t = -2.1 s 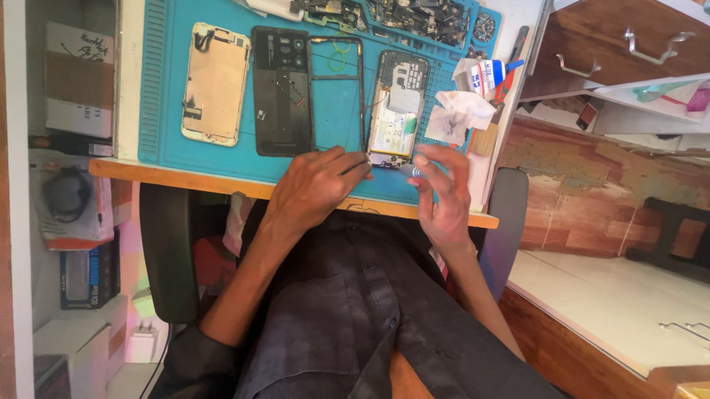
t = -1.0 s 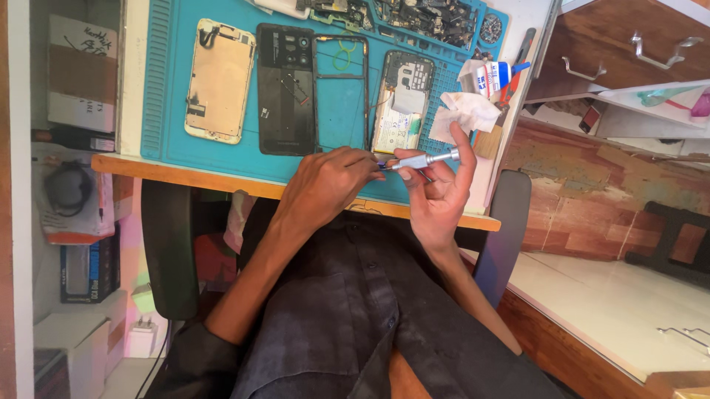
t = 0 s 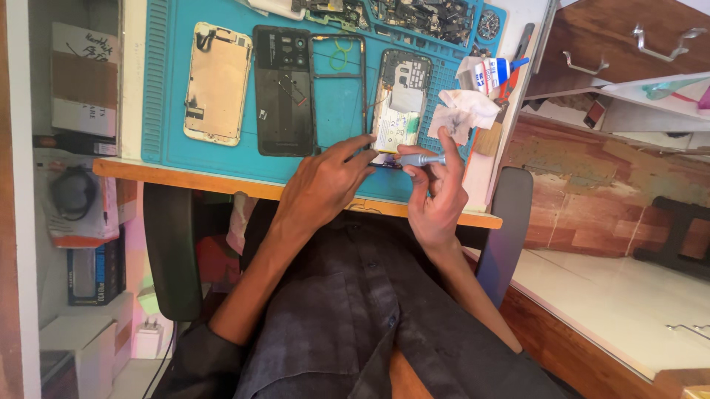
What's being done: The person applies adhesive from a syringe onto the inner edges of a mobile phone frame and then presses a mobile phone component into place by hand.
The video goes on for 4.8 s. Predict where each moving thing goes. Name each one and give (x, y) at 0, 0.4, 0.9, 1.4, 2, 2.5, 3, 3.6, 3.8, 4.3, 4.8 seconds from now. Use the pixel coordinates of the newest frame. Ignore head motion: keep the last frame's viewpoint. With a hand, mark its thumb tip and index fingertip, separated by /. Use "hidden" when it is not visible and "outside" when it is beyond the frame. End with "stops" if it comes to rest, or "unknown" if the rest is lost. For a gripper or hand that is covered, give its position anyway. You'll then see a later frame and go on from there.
black phone frame: (338, 94) (338, 94) (338, 94) (338, 94) (338, 94) (338, 94) (338, 94) (338, 94) (338, 94) (337, 91) (396, 92)
silver-blue precision screwdriver: (417, 160) (412, 161) (401, 167) (399, 165) (400, 167) (399, 161) (401, 160) (542, 75) (531, 66) (526, 58) (530, 64)
left hand: (374, 172)/(374, 151) (372, 171)/(372, 152) (371, 169)/(369, 153) (360, 168)/(369, 151) (365, 168)/(371, 155) (365, 168)/(370, 154) (367, 169)/(369, 154) (328, 167)/(330, 151) (321, 171)/(331, 151) (329, 181)/(346, 152) (374, 192)/(381, 175)
right hand: (417, 163)/(446, 130) (413, 163)/(433, 131) (402, 171)/(411, 147) (408, 170)/(402, 146) (413, 171)/(402, 148) (404, 166)/(409, 142) (405, 165)/(410, 138) (525, 89)/(573, 51) (521, 81)/(549, 46) (519, 73)/(532, 53) (445, 91)/(427, 86)

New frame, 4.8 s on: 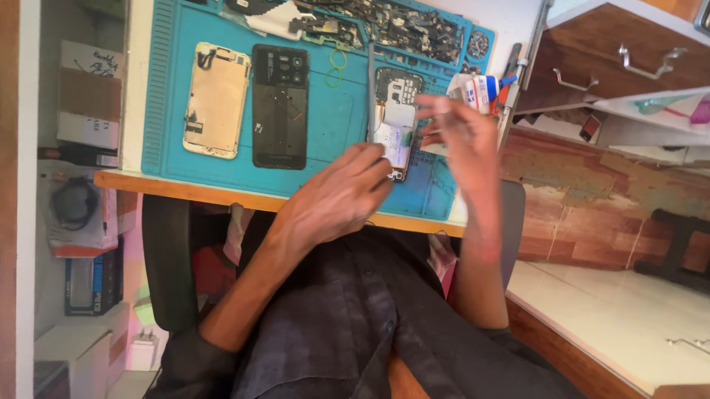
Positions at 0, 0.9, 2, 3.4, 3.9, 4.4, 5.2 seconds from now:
opened smartphone body: (396, 124) (396, 120) (405, 125) (419, 170) (409, 175) (392, 159) (358, 147)
black phone frame: (393, 109) (397, 119) (405, 125) (418, 171) (408, 174) (391, 159) (356, 147)
left hand: (371, 202)/(379, 186) (368, 150)/(369, 122) (379, 183)/(371, 106) (387, 171)/(394, 166) (401, 173)/(396, 161) (380, 135)/(383, 119) (306, 106)/(300, 123)
right hand: (439, 108)/(423, 103) (415, 135)/(426, 105) (444, 74)/(437, 73) (449, 158)/(434, 157) (432, 164)/(426, 159) (421, 157)/(403, 153) (423, 170)/(414, 153)

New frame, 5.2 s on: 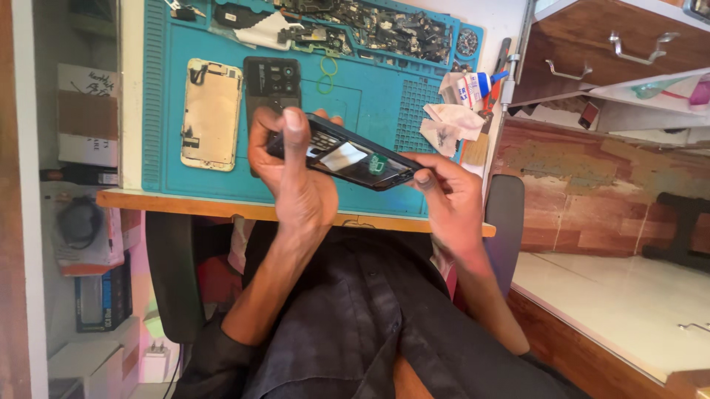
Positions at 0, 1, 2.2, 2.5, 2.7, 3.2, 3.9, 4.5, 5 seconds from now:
opened smartphone body: (346, 153) (419, 168) (406, 183) (403, 185) (404, 193) (383, 190) (383, 180) (385, 172) (400, 190)
black phone frame: (346, 153) (419, 171) (407, 187) (403, 190) (405, 200) (386, 199) (387, 190) (388, 179) (402, 203)
left hand: (291, 116)/(288, 133) (388, 163)/(384, 156) (388, 193)/(361, 176) (386, 200)/(357, 180) (398, 213)/(366, 192) (398, 214)/(364, 193) (387, 205)/(378, 178) (381, 191)/(390, 175) (394, 224)/(394, 198)
right hand: (415, 171)/(406, 154) (477, 170)/(458, 158) (472, 197)/(466, 171) (465, 198)/(465, 170) (444, 208)/(470, 168) (422, 195)/(437, 168) (401, 184)/(406, 163) (397, 163)/(395, 150) (432, 183)/(416, 167)

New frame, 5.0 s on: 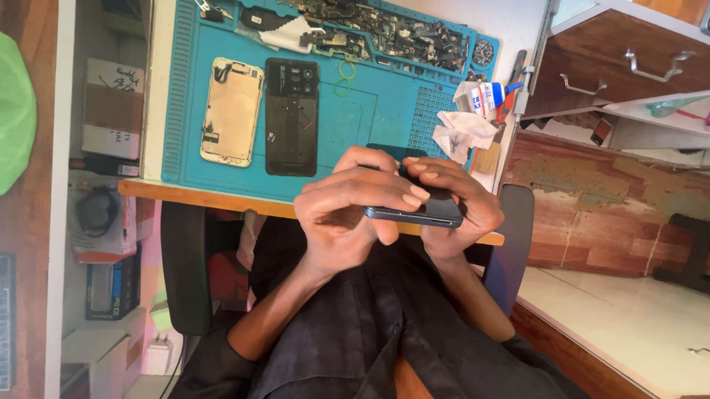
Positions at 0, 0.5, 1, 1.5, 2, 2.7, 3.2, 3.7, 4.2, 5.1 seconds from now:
opened smartphone body: (410, 194) (420, 189) (438, 198) (453, 195) (451, 193) (466, 187) (461, 199) (464, 185) (477, 175) (484, 193)
black phone frame: (413, 206) (422, 192) (440, 206) (453, 204) (451, 202) (466, 196) (462, 209) (464, 195) (477, 184) (484, 203)
left hand: (405, 226)/(406, 200) (433, 212)/(424, 170) (417, 207)/(438, 190) (425, 204)/(423, 186) (421, 199)/(422, 178) (408, 196)/(403, 172) (394, 189)/(398, 186) (411, 201)/(401, 179) (401, 199)/(391, 174) (403, 193)/(395, 188)
right hand: (442, 188)/(427, 172) (423, 193)/(430, 169) (406, 218)/(434, 181) (446, 205)/(461, 181) (453, 196)/(463, 181) (473, 185)/(481, 177) (466, 200)/(473, 191) (481, 181)/(493, 177) (492, 173)/(505, 169) (486, 193)/(500, 187)

